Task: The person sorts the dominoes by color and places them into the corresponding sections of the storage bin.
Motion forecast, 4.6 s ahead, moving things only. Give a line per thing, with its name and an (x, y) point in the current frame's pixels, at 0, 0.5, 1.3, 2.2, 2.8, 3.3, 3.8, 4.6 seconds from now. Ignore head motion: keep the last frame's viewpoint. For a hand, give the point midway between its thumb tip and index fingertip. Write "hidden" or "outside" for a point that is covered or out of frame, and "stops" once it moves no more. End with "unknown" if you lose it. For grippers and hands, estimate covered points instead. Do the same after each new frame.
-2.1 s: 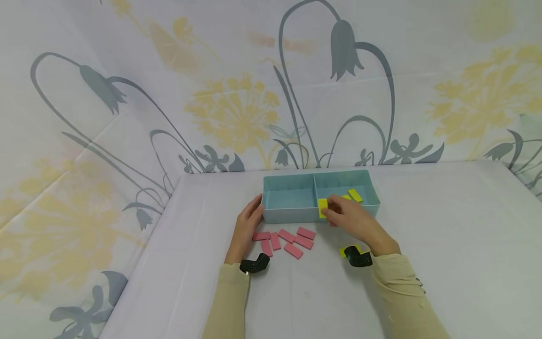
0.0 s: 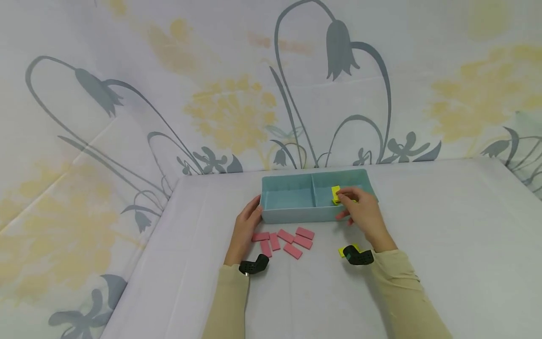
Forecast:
right hand: (338, 194) (332, 197) (332, 196) (326, 205) (340, 217) (355, 223) (352, 244) (354, 254)

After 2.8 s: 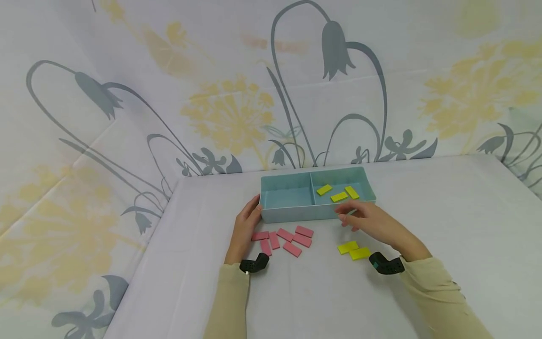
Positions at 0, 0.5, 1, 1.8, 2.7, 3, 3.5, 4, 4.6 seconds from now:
yellow domino: (360, 253) (360, 253) (360, 253) (356, 251) (347, 247) (347, 246) (351, 244) (343, 239) (330, 229)
yellow domino: (348, 248) (348, 248) (348, 248) (348, 244) (332, 234) stops
right hand: (338, 215) (353, 220) (351, 241) (352, 252) (347, 250) (351, 248) (350, 242) (344, 236) (333, 228)

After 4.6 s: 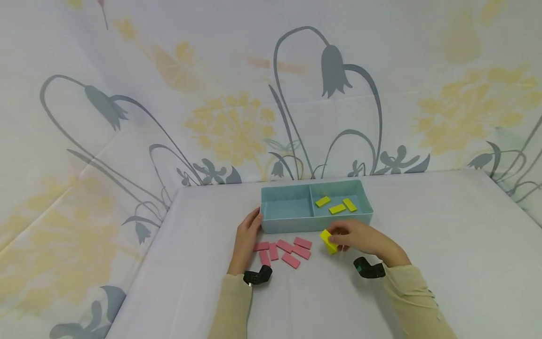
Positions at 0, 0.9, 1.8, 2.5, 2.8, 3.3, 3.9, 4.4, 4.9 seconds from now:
yellow domino: (329, 239) (339, 210) (336, 201) (330, 203) (327, 206) (326, 205) (321, 208) stops
right hand: (331, 238) (342, 209) (338, 202) (333, 204) (330, 206) (330, 207) (332, 206) (330, 211) (331, 223)

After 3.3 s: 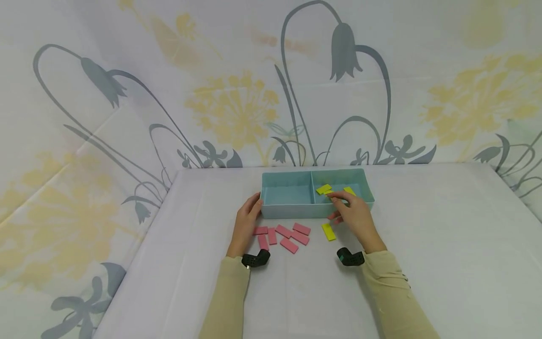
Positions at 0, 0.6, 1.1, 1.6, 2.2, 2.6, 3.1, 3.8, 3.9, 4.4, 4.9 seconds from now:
right hand: (331, 196) (334, 195) (331, 200) (332, 212) (332, 221) (331, 221) (324, 228) (319, 232) (320, 233) (323, 229) (324, 229)

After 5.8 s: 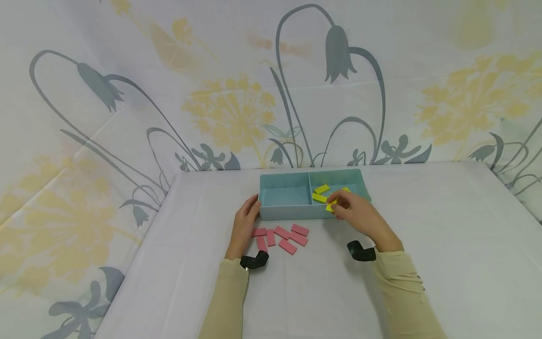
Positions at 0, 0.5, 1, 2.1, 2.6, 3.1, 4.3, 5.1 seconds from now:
yellow domino: (332, 205) (347, 191) (346, 196) hidden hidden hidden hidden hidden
right hand: (331, 205) (342, 194) (344, 197) (340, 199) (343, 197) (348, 193) (369, 187) (367, 189)

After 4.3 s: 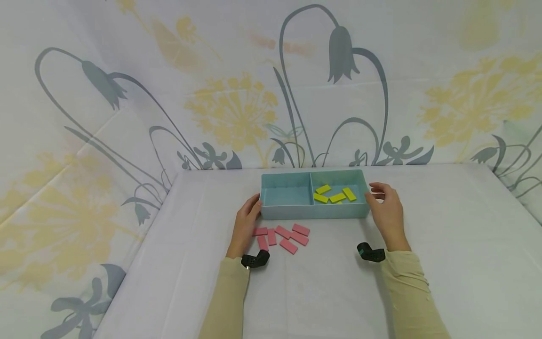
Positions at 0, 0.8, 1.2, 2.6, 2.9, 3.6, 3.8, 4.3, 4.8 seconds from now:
pink domino: (261, 231) (261, 231) (261, 231) (260, 230) (261, 233) (260, 228) (260, 226) (259, 224) (261, 213)
left hand: (263, 197) (261, 198) (261, 206) (261, 231) (266, 234) (265, 228) (265, 226) (264, 222) (266, 213)

